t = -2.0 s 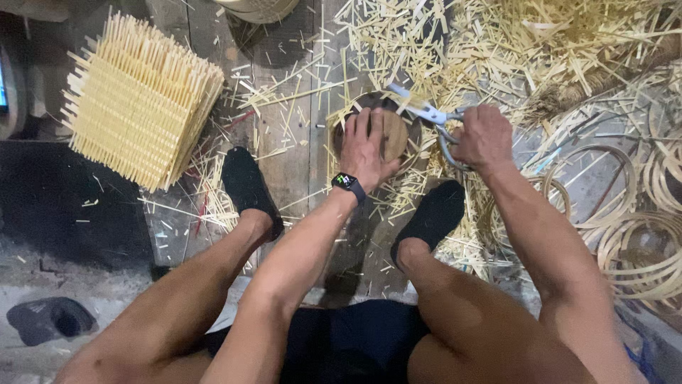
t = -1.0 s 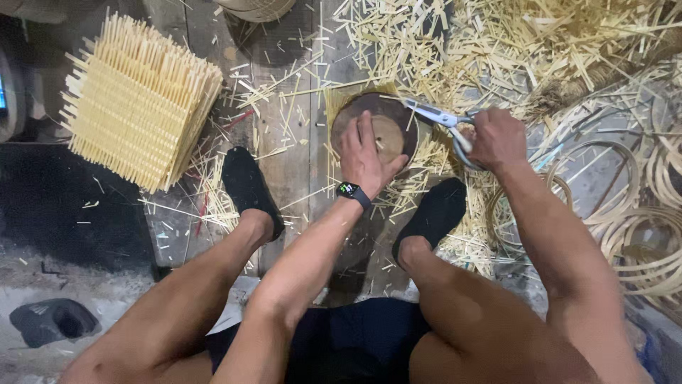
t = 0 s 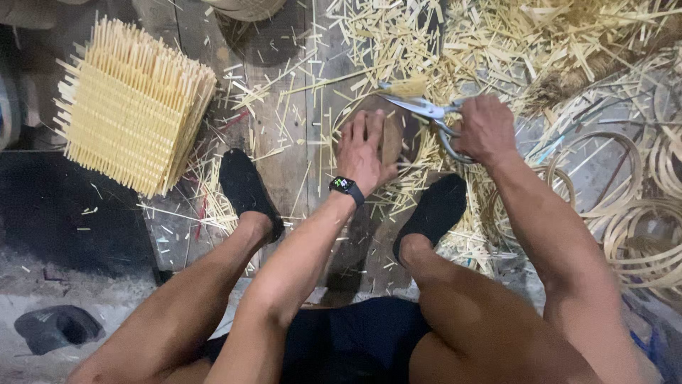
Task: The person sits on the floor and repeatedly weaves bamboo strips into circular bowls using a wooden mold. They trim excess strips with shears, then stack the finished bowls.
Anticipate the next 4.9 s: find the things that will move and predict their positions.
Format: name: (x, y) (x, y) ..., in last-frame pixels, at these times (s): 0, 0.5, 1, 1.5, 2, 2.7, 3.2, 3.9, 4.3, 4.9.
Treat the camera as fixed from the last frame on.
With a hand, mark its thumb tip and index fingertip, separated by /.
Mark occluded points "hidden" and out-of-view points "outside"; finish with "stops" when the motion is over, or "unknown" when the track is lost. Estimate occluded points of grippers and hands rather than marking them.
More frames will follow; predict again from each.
metal shears with grey handles: (437, 113) (451, 109) (505, 89) stops
round dark wooden mold: (375, 135) (378, 139) (394, 149) (398, 152) (409, 142) (409, 119) (426, 133) (479, 126) (503, 125) (495, 120)
round woven bamboo bowl: (375, 134) (378, 139) (394, 146) (399, 151) (405, 141) (406, 121) (408, 126) (345, 113) (360, 110) outside
left hand: (393, 173)/(378, 109) (381, 181)/(391, 122) (380, 118)/(373, 101) (383, 118)/(375, 107) (371, 145)/(365, 144) (384, 152)/(389, 161) (424, 134)/(415, 112) (305, 120)/(310, 119) (333, 148)/(326, 126) outside
right hand: (460, 126)/(469, 112) (465, 128)/(475, 119) (436, 131)/(443, 123) (433, 129)/(440, 129) (449, 150)/(449, 148) (431, 151)/(432, 154) (424, 149)/(441, 116) (488, 133)/(500, 106) (482, 135)/(528, 97) (475, 133)/(517, 93)

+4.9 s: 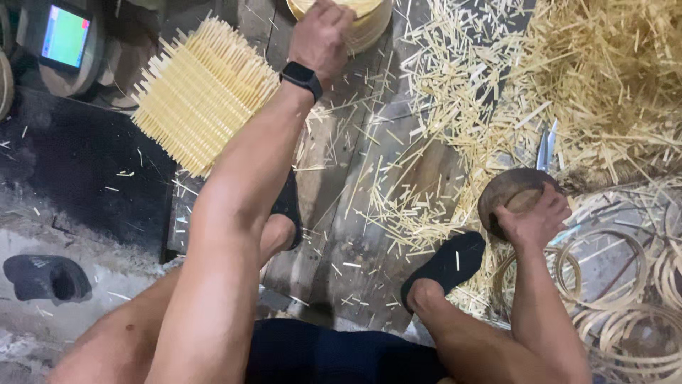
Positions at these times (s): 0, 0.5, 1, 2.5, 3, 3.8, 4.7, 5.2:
round dark wooden mold: (520, 203) (520, 204) (424, 178) (399, 172) (399, 172) hidden hidden hidden
round woven bamboo bowl: (339, 4) outside outside stops
woven bamboo mat: (202, 101) (202, 101) (202, 101) (202, 101) (206, 91) (409, 169) (418, 176) (418, 176)
thin bamboo hoop: hidden (600, 268) (600, 268) (600, 268) (600, 268) (600, 268) (640, 279) (666, 337)
left hand: (342, 31)/(351, 20) (334, 33)/(344, 23) (386, 153)/(388, 159) (294, 3)/outside (236, 122)/(228, 119) (373, 178)/(369, 164) (346, 147)/(319, 125) (393, 118)/(397, 121)
right hand: (499, 209)/(545, 185) (498, 209)/(546, 183) (459, 179)/(453, 182) outside (516, 260)/(523, 245) (443, 186)/(450, 179) (568, 268)/(577, 265) (563, 259)/(552, 249)

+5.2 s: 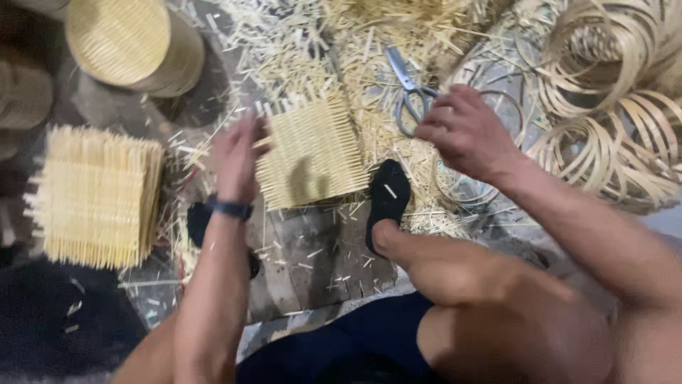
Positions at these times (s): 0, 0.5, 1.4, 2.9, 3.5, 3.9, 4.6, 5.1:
thin bamboo hoop: (480, 133) (298, 167) (301, 113) (276, 169) (303, 163) (305, 153) (305, 156) (305, 159)
left hand: (247, 117)/(258, 118) (247, 115)/(255, 134) (270, 143)/(282, 129) (230, 126)/(238, 144) (262, 153)/(257, 149) (276, 165)/(266, 160) (276, 165)/(268, 161) (276, 166)/(269, 166)
right hand: (437, 135)/(423, 133) (317, 74)/(333, 106) (374, 56)/(363, 85) (336, 92)/(328, 116) (345, 130)/(346, 126) (350, 138)/(353, 128) (349, 137)/(352, 130) (348, 145)/(353, 136)

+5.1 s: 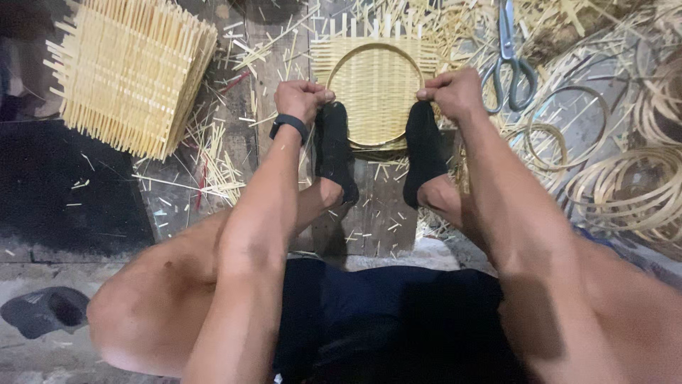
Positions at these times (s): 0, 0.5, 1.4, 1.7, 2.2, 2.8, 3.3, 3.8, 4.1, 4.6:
metal shears with grey handles: (507, 58) (507, 58) (507, 58) (507, 58) (507, 58) (507, 58) (498, 73) (497, 99) (482, 83) (461, 106)
woven bamboo mat: (375, 90) (389, 79) (384, 92) (379, 92) (373, 102) (390, 53) (394, 99) (403, 82) (386, 91) (390, 89)
thin bamboo hoop: (375, 94) (382, 94) (379, 105) (376, 103) (371, 111) (386, 56) (382, 104) (391, 96) (378, 101) (383, 99)
left hand: (330, 93)/(323, 90) (371, 44)/(371, 40) (372, 53)/(371, 56) (371, 51)/(369, 55) (333, 84)/(328, 105) (358, 52)/(343, 19) (346, 130)/(350, 101) (402, 131)/(398, 83) (385, 139)/(389, 88) (402, 130)/(373, 78)
right hand: (418, 94)/(426, 85) (362, 132)/(354, 95) (394, 46)/(397, 51) (392, 43)/(399, 70) (344, 60)/(365, 67) (584, 80)/(596, 76) (484, 114)/(509, 94) (476, 117)/(495, 127) (450, 109)/(455, 118) (451, 124)/(476, 124)

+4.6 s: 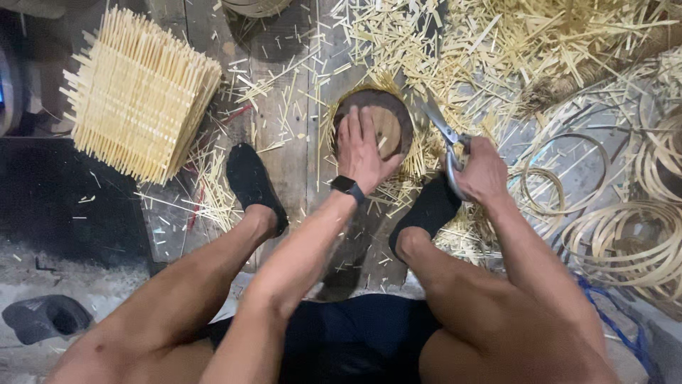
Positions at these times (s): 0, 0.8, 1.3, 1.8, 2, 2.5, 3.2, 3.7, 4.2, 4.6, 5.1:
metal shears with grey handles: (452, 139) (444, 125) (437, 119) (438, 113) (449, 116) (442, 118) (443, 116) (439, 118) (429, 118) (472, 86) (485, 93)
round dark wooden mold: (374, 128) (375, 134) (378, 137) (380, 134) (377, 132) (370, 130) (374, 132) (371, 137) (373, 141) (361, 142) (395, 151)
woven bamboo mat: (374, 126) (375, 134) (378, 135) (378, 132) (375, 132) (368, 128) (373, 131) (371, 137) (373, 141) (361, 142) (393, 151)
thin bamboo hoop: (374, 128) (375, 134) (378, 136) (379, 133) (376, 132) (370, 130) (374, 132) (371, 137) (373, 141) (361, 142) (393, 151)
left hand: (392, 158)/(364, 108) (378, 168)/(386, 115) (392, 166)/(374, 109) (382, 171)/(393, 111) (398, 160)/(362, 107) (395, 157)/(359, 107) (386, 171)/(378, 107) (394, 161)/(377, 107) (382, 173)/(396, 120) (352, 118)/(335, 100) (386, 106)/(383, 105)
right hand: (442, 155)/(467, 155) (455, 138)/(473, 135) (447, 140)/(473, 130) (456, 132)/(473, 121) (458, 131)/(480, 120) (456, 132)/(478, 124) (456, 131)/(475, 128) (451, 130)/(473, 118) (440, 133)/(465, 117) (466, 110)/(491, 99) (429, 132)/(431, 133)

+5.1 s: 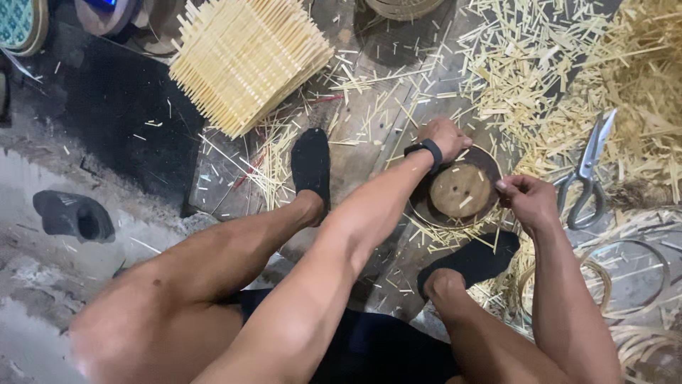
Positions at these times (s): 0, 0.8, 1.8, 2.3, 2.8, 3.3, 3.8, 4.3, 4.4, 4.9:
round dark wooden mold: (458, 187) (454, 184) (449, 177) (481, 168) (543, 200) (556, 213) (556, 209) (555, 207) (555, 208) (479, 145)
woven bamboo mat: (456, 186) (452, 184) (447, 177) (473, 157) (438, 155) (427, 130) outside outside outside outside
thin bamboo hoop: (456, 186) (452, 184) (447, 177) (473, 157) (438, 155) (427, 130) outside outside outside outside
left hand: (469, 142)/(464, 140) (428, 159)/(419, 156) (421, 196)/(421, 192) (467, 179)/(459, 144) (418, 120)/(413, 116) (417, 182)/(430, 167) (396, 0)/outside outside outside (437, 129)/(435, 116)
right hand: (500, 182)/(500, 184) (494, 193)/(495, 198) (483, 198)/(483, 201) (470, 185)/(499, 168) (549, 213)/(578, 194) (541, 214)/(602, 203) (540, 211)/(602, 197) (538, 209)/(600, 196) (539, 209)/(599, 196) (541, 154)/(508, 147)

